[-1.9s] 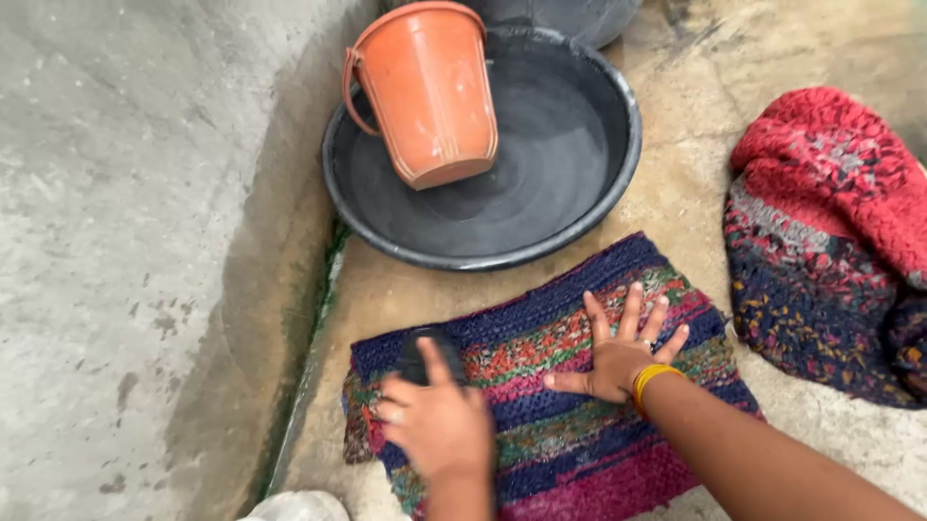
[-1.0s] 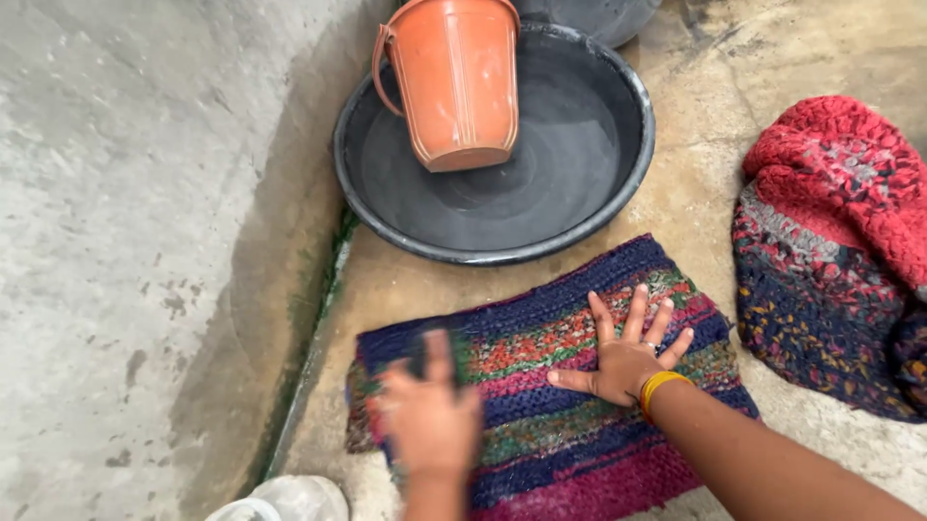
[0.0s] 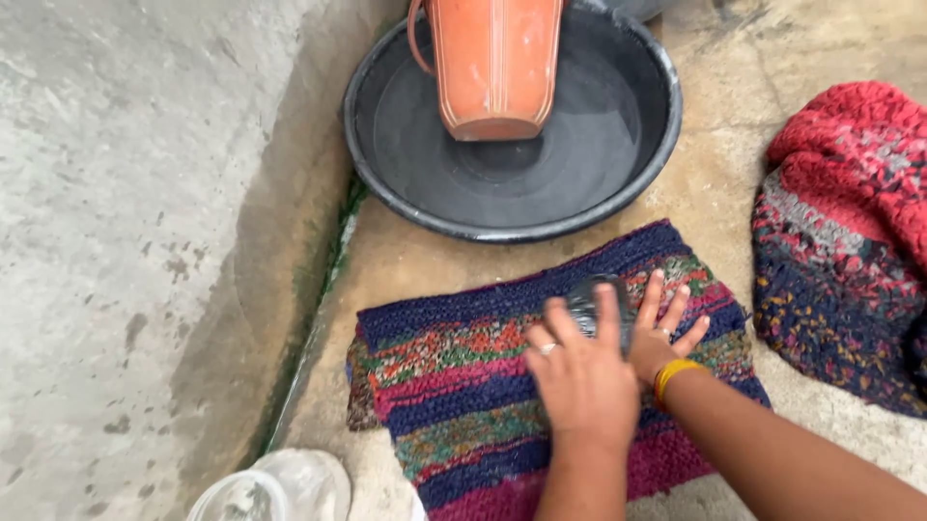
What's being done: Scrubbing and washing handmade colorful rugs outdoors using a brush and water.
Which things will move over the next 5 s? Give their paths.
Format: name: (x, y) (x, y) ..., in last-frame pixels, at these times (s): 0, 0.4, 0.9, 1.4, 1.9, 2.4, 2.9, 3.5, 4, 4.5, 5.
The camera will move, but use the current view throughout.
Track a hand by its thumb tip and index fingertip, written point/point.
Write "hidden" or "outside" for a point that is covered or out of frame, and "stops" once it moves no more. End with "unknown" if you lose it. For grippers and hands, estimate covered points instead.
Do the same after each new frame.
black scrub brush with green bristles: (597, 318) (390, 346) (419, 340) (544, 320) (494, 319) (409, 333) (372, 332) (367, 342) (456, 343) (541, 329) (450, 382)
left hand: (598, 356)/(567, 292) (444, 358)/(396, 306) (458, 368)/(421, 303) (555, 352)/(546, 285) (508, 350)/(488, 278) (455, 361)/(412, 297) (410, 345)/(373, 291) (399, 354)/(378, 303) (482, 367)/(462, 304) (542, 364)/(547, 299) (475, 413)/(395, 355)
right hand: (587, 370)/(614, 275) (564, 360)/(615, 277) (562, 357)/(613, 275) (574, 359)/(612, 272) (563, 355)/(614, 274) (565, 353)/(616, 271) (564, 353)/(614, 270) (563, 352)/(614, 270) (559, 355)/(610, 271) (579, 360)/(608, 274) (608, 387)/(634, 315)

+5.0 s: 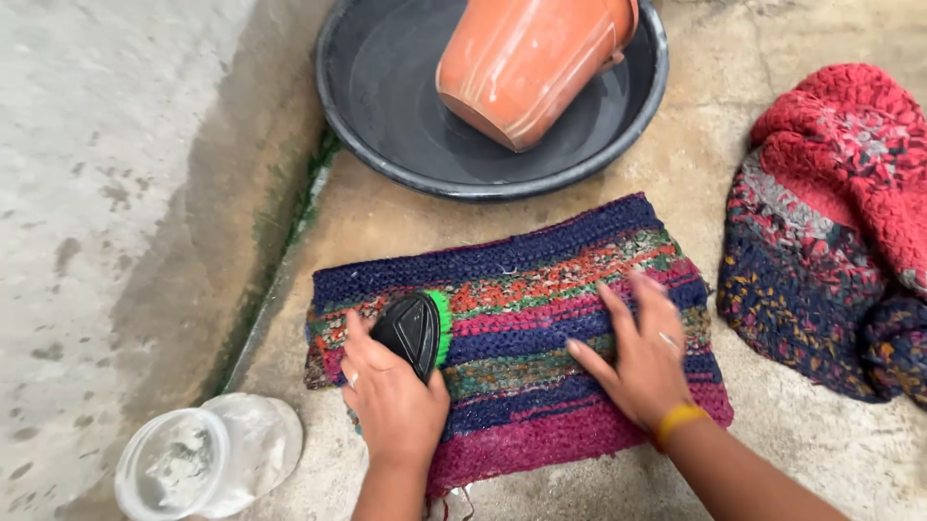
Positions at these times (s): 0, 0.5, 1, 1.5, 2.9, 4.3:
black scrub brush with green bristles: (411, 337) (408, 415) (303, 364) (339, 345) (500, 334) (429, 335)
striped navy, green and magenta rug: (521, 344) (508, 341) (511, 340) (498, 282) (479, 284) (479, 284)
left hand: (434, 368)/(357, 306) (423, 411)/(357, 414) (312, 365)/(325, 355) (353, 334)/(351, 328) (508, 379)/(429, 302) (399, 393)/(361, 263)
right hand: (568, 352)/(599, 283) (663, 361)/(705, 345) (697, 308)/(680, 289) (666, 296)/(671, 270) (505, 309)/(497, 294) (433, 362)/(424, 294)

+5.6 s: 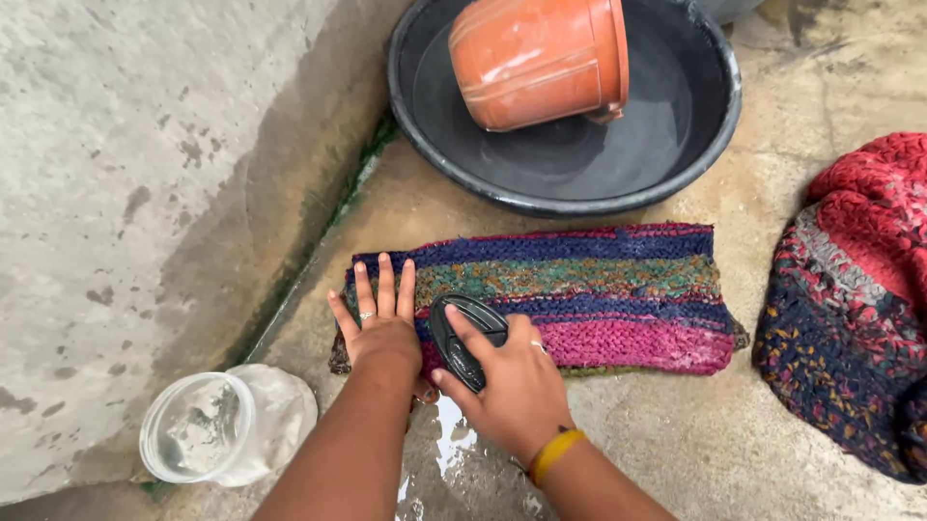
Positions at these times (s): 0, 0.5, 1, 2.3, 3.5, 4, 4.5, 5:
black scrub brush with green bristles: (469, 342) (584, 317) (715, 308) (710, 316) (676, 313) (533, 314) (474, 317) (496, 324)
left hand: (424, 403)/(401, 258) (427, 403)/(404, 258) (433, 408)/(403, 261) (425, 401)/(401, 257) (436, 409)/(404, 263) (474, 346)/(429, 255) (504, 308)/(491, 247) (511, 312)/(500, 253)
right hand: (452, 372)/(465, 298) (551, 335)/(588, 279) (665, 315)/(700, 273) (656, 325)/(704, 290) (630, 336)/(649, 277) (589, 286)/(604, 260) (581, 295)/(612, 250) (580, 296)/(610, 252)

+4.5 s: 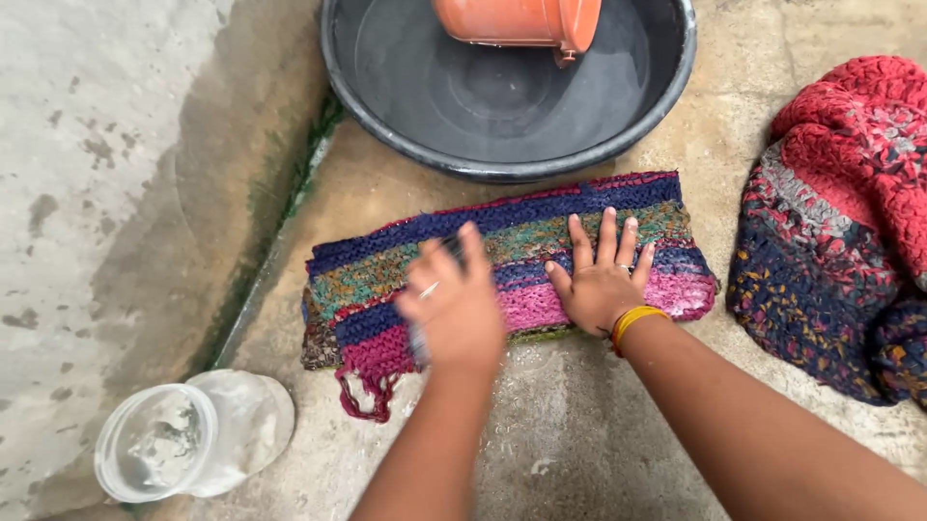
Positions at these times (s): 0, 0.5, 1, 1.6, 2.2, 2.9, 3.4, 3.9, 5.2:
black scrub brush with green bristles: (442, 300) (463, 305) (420, 308) (404, 302) (371, 318) (338, 278) (326, 296) (477, 264) (477, 264)
left hand: (470, 287)/(449, 225) (475, 291)/(458, 231) (442, 281)/(418, 225) (432, 258)/(390, 255) (425, 320)/(383, 246) (394, 259)/(357, 198) (359, 286)/(318, 240) (480, 308)/(467, 239) (496, 313)/(349, 282)
right hand: (549, 266)/(578, 216) (548, 266)/(577, 218) (549, 267)/(577, 219) (549, 269)/(577, 220) (554, 267)/(583, 218) (556, 266)/(584, 218) (552, 268)/(580, 219) (551, 270)/(577, 220) (537, 136)/(532, 153)

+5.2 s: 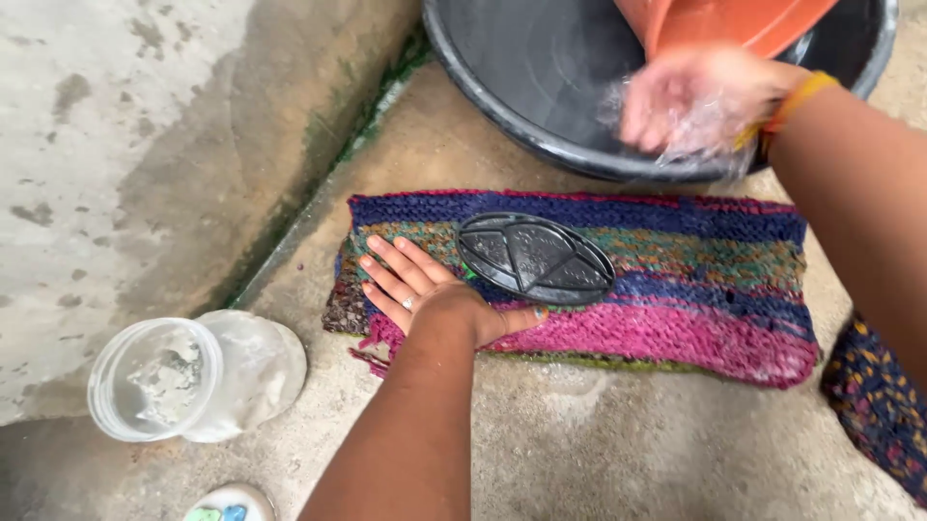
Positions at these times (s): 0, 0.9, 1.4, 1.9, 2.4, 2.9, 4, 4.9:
black scrub brush with green bristles: (535, 260) (684, 251) (643, 314) (614, 339) (536, 367) (703, 292) (840, 302) (554, 360)
striped navy, green and magenta rug: (577, 282) (588, 367) (643, 370) stops
left hand: (547, 322)/(395, 243) (524, 442)/(484, 387) (475, 415)/(475, 377) (520, 477)/(477, 374) outside/(482, 377) outside/(487, 375) outside/(482, 363) outside/(475, 361)
right hand: (646, 133)/(630, 151) (641, 278)/(673, 206) (656, 362)/(641, 289) (622, 377)/(617, 308) (543, 418)/(545, 341) (670, 346)/(700, 281) (812, 350)/(839, 277) (605, 392)/(584, 326)

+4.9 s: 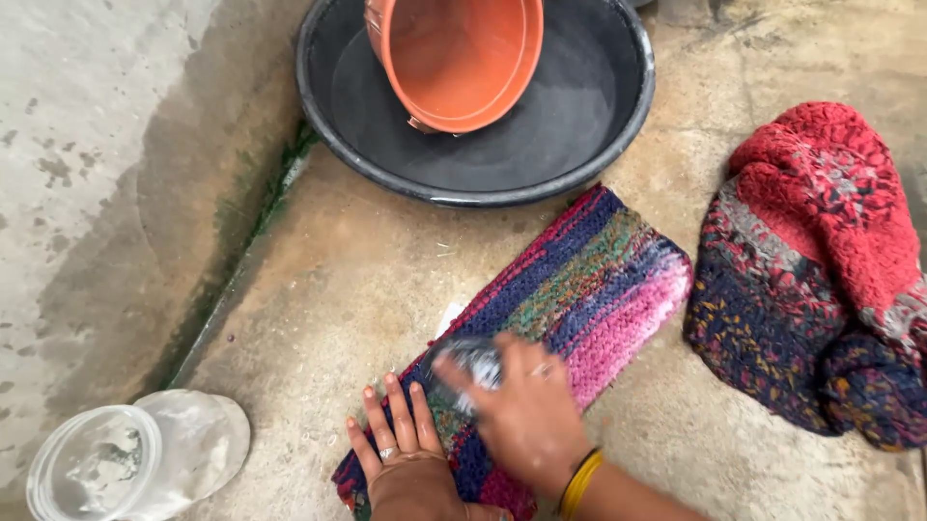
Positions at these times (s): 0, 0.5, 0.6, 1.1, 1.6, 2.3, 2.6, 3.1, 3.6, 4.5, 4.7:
black scrub brush with green bristles: (475, 370) (518, 318) (464, 367) (477, 400) (547, 362) (486, 406) (611, 253) (640, 218) (598, 230) (707, 385) (649, 310)
striped navy, green and magenta rug: (521, 347) (521, 347) (521, 347) (521, 347) (521, 347) (521, 347) (521, 347) (521, 347) (521, 347) (480, 305) (483, 335)
left hand: outside/(406, 389) (507, 519)/(406, 389) outside/(404, 389) outside/(412, 388) (511, 520)/(407, 384) outside/(412, 386) outside/(409, 386) (512, 517)/(410, 383) (514, 510)/(410, 373) (584, 331)/(500, 257) (592, 421)/(527, 295)
right hand: (507, 382)/(472, 332) (526, 347)/(522, 296) (484, 395)/(449, 332) (505, 422)/(474, 358) (548, 407)/(527, 333) (524, 411)/(484, 368) (592, 294)/(581, 235) (625, 247)/(617, 194) (592, 255)/(596, 223) (677, 376)/(705, 340) (649, 329)/(668, 266)

